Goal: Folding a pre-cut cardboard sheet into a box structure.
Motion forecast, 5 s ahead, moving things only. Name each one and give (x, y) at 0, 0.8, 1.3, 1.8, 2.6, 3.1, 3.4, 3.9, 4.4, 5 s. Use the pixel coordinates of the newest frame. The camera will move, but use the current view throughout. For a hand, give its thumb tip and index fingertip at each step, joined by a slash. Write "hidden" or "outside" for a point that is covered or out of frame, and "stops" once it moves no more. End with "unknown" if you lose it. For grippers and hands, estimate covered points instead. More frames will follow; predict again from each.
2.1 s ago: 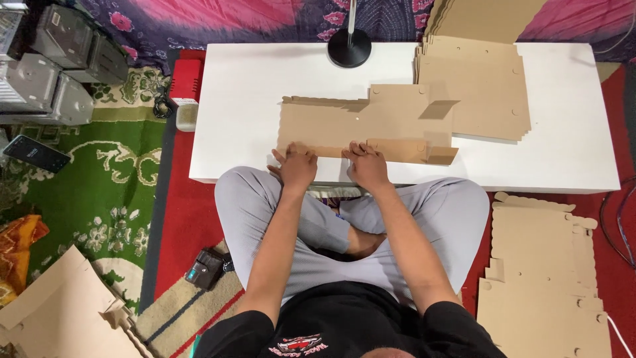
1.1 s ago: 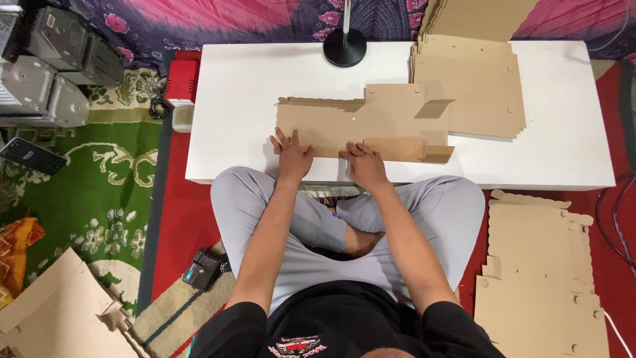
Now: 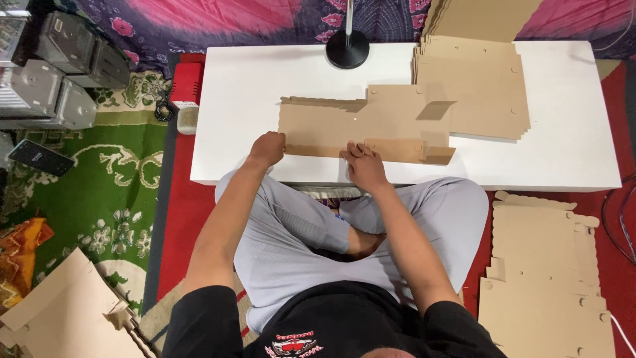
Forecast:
left hand: (281, 152)/(279, 146) (274, 151)/(273, 146) (271, 149)/(272, 149) (279, 155)/(273, 150) (271, 150)/(264, 146) (297, 155)/(288, 151) (302, 156)/(290, 151) (309, 166)/(293, 170) (313, 177)/(303, 180) (317, 179)/(307, 184)
right hand: (351, 166)/(342, 154) (348, 166)/(340, 154) (349, 166)/(341, 154) (348, 166)/(340, 155) (348, 166)/(339, 155) (346, 167)/(339, 154) (343, 171)/(335, 153) (320, 179)/(316, 168) (324, 171)/(331, 175) (347, 158)/(354, 160)

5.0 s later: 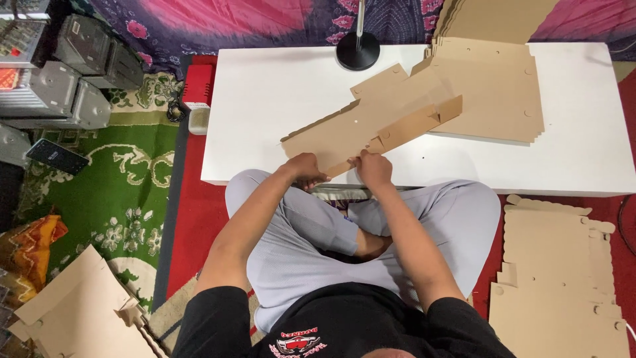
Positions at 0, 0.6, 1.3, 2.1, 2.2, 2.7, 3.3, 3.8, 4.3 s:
right hand: (356, 159)/(363, 162) (345, 168)/(354, 170) (350, 168)/(357, 174) (342, 170)/(352, 177) (342, 170)/(355, 175) (361, 158)/(368, 160) (358, 158)/(362, 161) (334, 172)/(344, 176) (358, 157)/(368, 162)

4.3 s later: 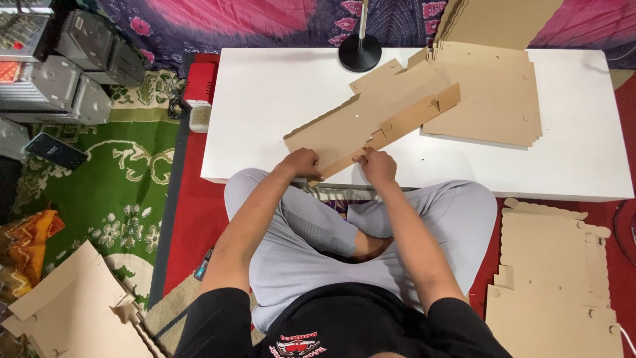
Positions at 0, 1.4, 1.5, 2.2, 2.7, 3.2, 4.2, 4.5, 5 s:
pre-cut brown cardboard box sheet with folded flaps: (365, 117) (366, 118) (366, 118) (369, 120) (365, 120) (350, 121) (327, 133) (324, 133) (317, 136)
left hand: (320, 177)/(314, 173) (322, 180)/(314, 173) (322, 179)/(314, 174) (320, 182)/(315, 175) (312, 175)/(308, 164) (297, 172)/(296, 160) (330, 166)/(331, 162) stops
right hand: (358, 157)/(368, 162) (348, 166)/(360, 169) (360, 160)/(371, 165) (338, 173)/(350, 177) (368, 155)/(378, 155) (367, 153)/(369, 146) (356, 158)/(364, 160) (370, 154)/(380, 157) (352, 163)/(359, 163)

